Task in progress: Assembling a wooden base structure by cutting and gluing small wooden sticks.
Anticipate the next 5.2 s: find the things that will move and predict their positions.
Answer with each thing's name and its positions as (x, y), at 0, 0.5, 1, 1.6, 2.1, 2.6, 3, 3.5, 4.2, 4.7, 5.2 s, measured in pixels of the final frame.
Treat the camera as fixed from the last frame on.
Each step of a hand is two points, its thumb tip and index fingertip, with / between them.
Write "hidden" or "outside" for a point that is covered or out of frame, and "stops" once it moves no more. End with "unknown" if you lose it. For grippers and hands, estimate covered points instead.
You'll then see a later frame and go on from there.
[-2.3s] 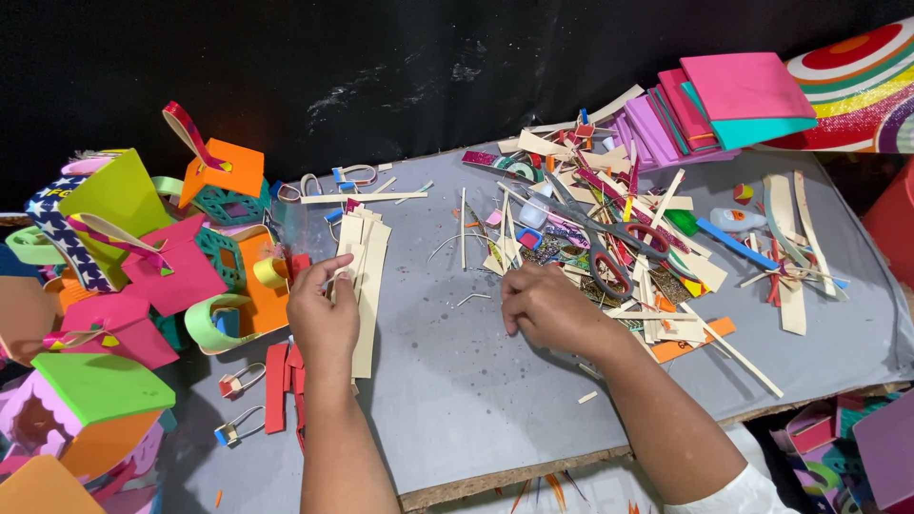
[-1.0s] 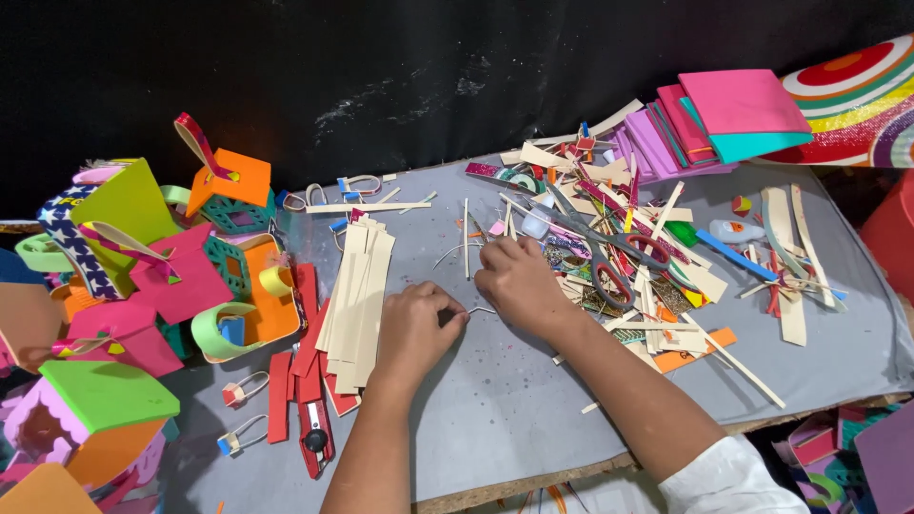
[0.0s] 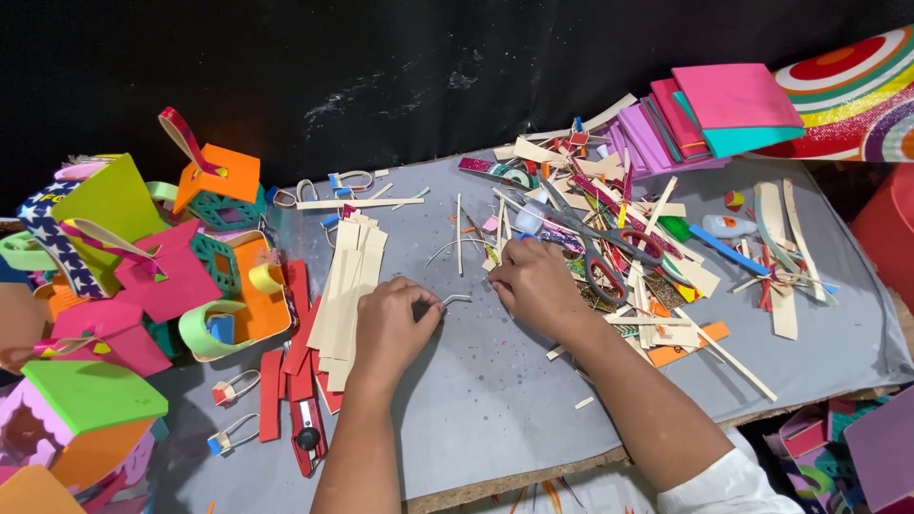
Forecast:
wide cream strip: hidden hidden hidden hidden hidden hidden hidden (345, 287) (431, 295) (470, 267) (486, 273)
thin bent cream sliver: (456, 297) (456, 296) (465, 301) (471, 302) stops
left hand: (436, 306)/(436, 306) (435, 305)/(437, 305) (445, 309)/(445, 309) (452, 310)/(450, 311) (420, 292)/(423, 286) (335, 279)/(338, 264) (340, 287)/(339, 277) (358, 312)/(348, 299) (422, 287)/(411, 282) (477, 298)/(464, 272) (478, 303)/(476, 282)
right hand: (497, 288)/(498, 284) (485, 282)/(490, 282) (512, 304)/(513, 305) (508, 316)/(494, 326) (522, 308)/(507, 320) (518, 314)/(507, 331) (517, 317)/(510, 333) (519, 283)/(513, 288) (466, 314)/(453, 306) (478, 286)/(485, 291) (506, 260)/(507, 239)

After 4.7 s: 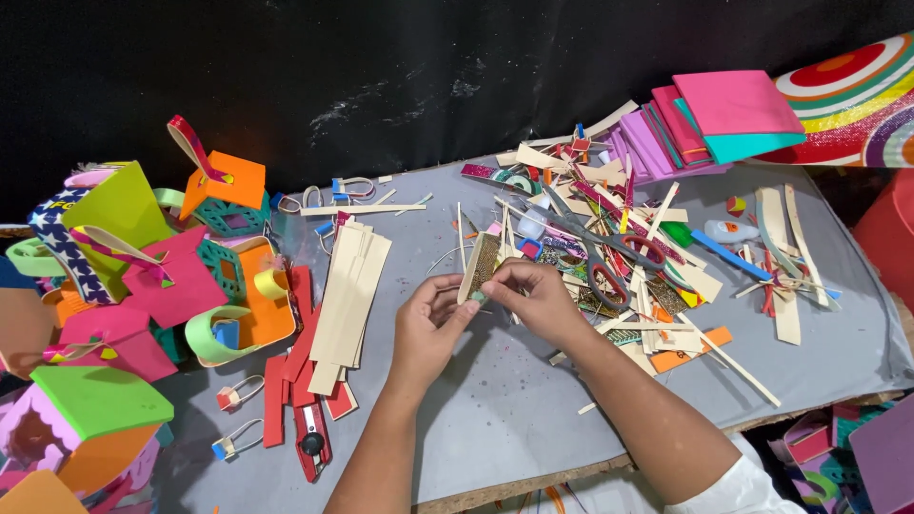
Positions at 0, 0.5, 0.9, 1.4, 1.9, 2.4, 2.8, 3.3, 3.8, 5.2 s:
wide cream strip: (473, 271) (488, 278) (490, 269) (476, 278) (476, 275) (472, 278) (473, 287) (379, 264) (349, 262) (377, 263)
gold patterned backing strip: (484, 268) (494, 277) (493, 272) (480, 280) (479, 279) (477, 274) (477, 274) (605, 212) hidden hidden
grey and red scissors: (591, 243) (591, 243) (591, 243) (591, 243) (591, 243) (591, 243) (591, 243) (591, 243) (589, 233) (657, 256)
left hand: (480, 303)/(467, 277) (481, 307)/(479, 287) (472, 298)/(466, 279) (455, 301)/(450, 286) (443, 292)/(440, 283) (439, 289)/(439, 280) (442, 294)/(439, 282) (376, 272)/(365, 259) (353, 271)/(338, 251) (378, 272)/(361, 247)
right hand: (481, 290)/(488, 295) (509, 265)/(509, 244) (514, 260)/(517, 241) (508, 270)/(510, 256) (509, 281)/(509, 260) (510, 270)/(508, 266) (512, 269)/(509, 271) (610, 209)/(606, 199) (582, 231)/(577, 221) (586, 217)/(591, 213)

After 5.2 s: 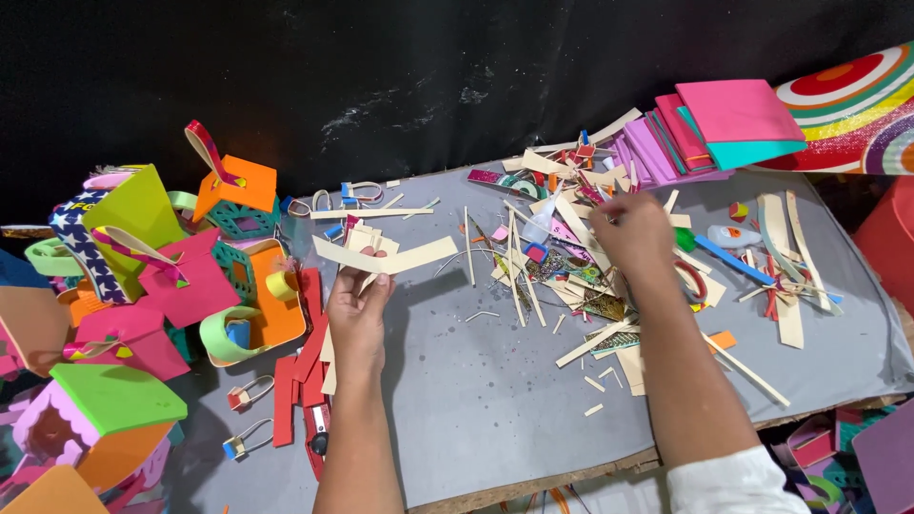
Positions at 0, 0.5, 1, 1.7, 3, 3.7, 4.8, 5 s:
wide cream strip: (386, 264) (419, 274) (444, 287) (452, 294) (474, 309) stops
small white glue bottle: (538, 224) (548, 228) (561, 233) (561, 248) (574, 246) (577, 248) stops
grey and red scissors: (661, 258) (646, 245) stops
left hand: (387, 273)/(370, 249) (417, 284)/(410, 253) (440, 298)/(437, 263) (444, 298)/(444, 266) (468, 317)/(471, 284) (470, 320)/(473, 289) stops
right hand: (590, 221)/(596, 217) (538, 216)/(557, 218) (551, 230)/(551, 214) (548, 252)/(548, 236) (572, 244)/(567, 235) (576, 246)/(572, 238) stops

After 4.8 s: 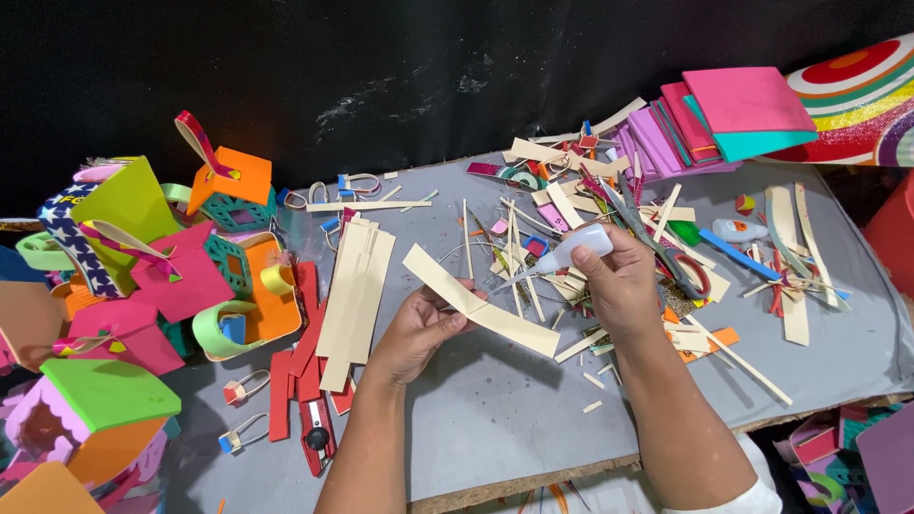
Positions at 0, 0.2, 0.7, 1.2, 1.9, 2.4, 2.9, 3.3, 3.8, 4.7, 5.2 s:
wide cream strip: (476, 308) (476, 309) (476, 310) (476, 311) (477, 314) (477, 314) (478, 314) (477, 315) (478, 315) (360, 263) (370, 266)
small white glue bottle: (577, 247) (577, 248) (591, 240) (596, 239) (595, 242) (592, 243) (594, 243) (594, 242) (595, 242) (493, 253) (469, 248)
left hand: (469, 319)/(472, 285) (470, 319)/(473, 285) (471, 320)/(475, 285) (471, 322)/(476, 286) (469, 323)/(474, 290) (471, 324)/(475, 289) (470, 324)/(475, 290) (471, 325)/(476, 292) (470, 326)/(475, 291) (363, 279)/(354, 248) (368, 280)/(362, 249)
right hand: (573, 247)/(570, 237) (572, 246)/(570, 238) (589, 237)/(586, 227) (597, 236)/(593, 227) (595, 240)/(590, 230) (590, 243)/(587, 235) (592, 241)/(590, 231) (592, 240)/(588, 230) (594, 241)/(590, 229) (497, 265)/(506, 224) (470, 264)/(468, 224)

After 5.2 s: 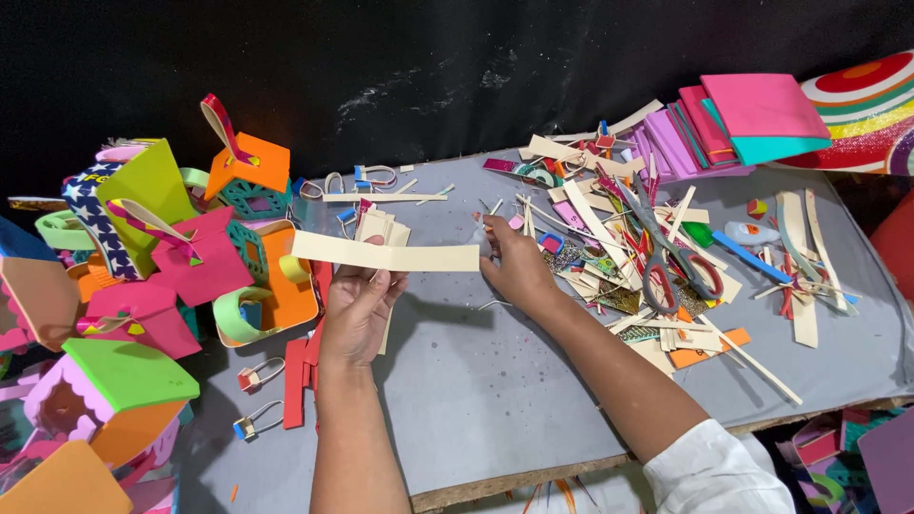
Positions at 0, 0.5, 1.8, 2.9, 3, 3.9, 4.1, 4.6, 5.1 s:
wide cream strip: (387, 257) (435, 288) (494, 290) stops
thin bent cream sliver: (494, 303) hidden (507, 280) (508, 282) (508, 282) (509, 281) (509, 281) (504, 285) (503, 293)
left hand: (385, 271)/(378, 240) (428, 302)/(428, 267) (500, 306)/(498, 275) (494, 305)/(492, 273) (494, 305)/(492, 273) (494, 304)/(492, 274) (495, 304)/(492, 274) (487, 298)/(484, 272) (489, 298)/(488, 271)
right hand: (482, 259)/(482, 219) (503, 310)/(497, 305) (514, 280)/(512, 271) (510, 285)/(506, 278) (510, 285)/(506, 278) (509, 282)/(505, 278) (509, 282)/(507, 278) (512, 300)/(510, 259) (515, 294)/(501, 292)

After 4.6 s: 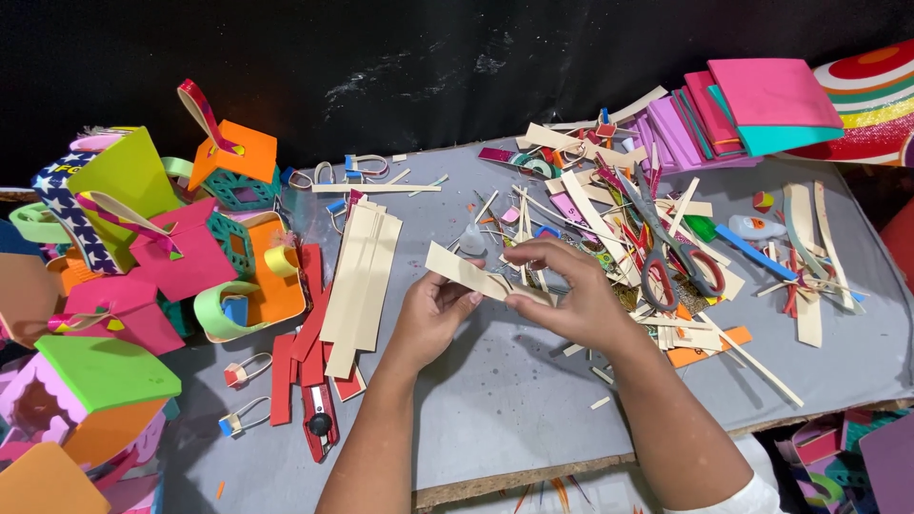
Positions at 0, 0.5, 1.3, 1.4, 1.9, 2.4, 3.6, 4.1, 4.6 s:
right hand: (506, 298)/(503, 256) (508, 292)/(494, 290) (506, 293)/(504, 297) (505, 292)/(504, 296) (502, 293)/(507, 297) (501, 293)/(506, 301) (501, 292)/(506, 299) (514, 277)/(504, 272) (510, 278)/(504, 269)

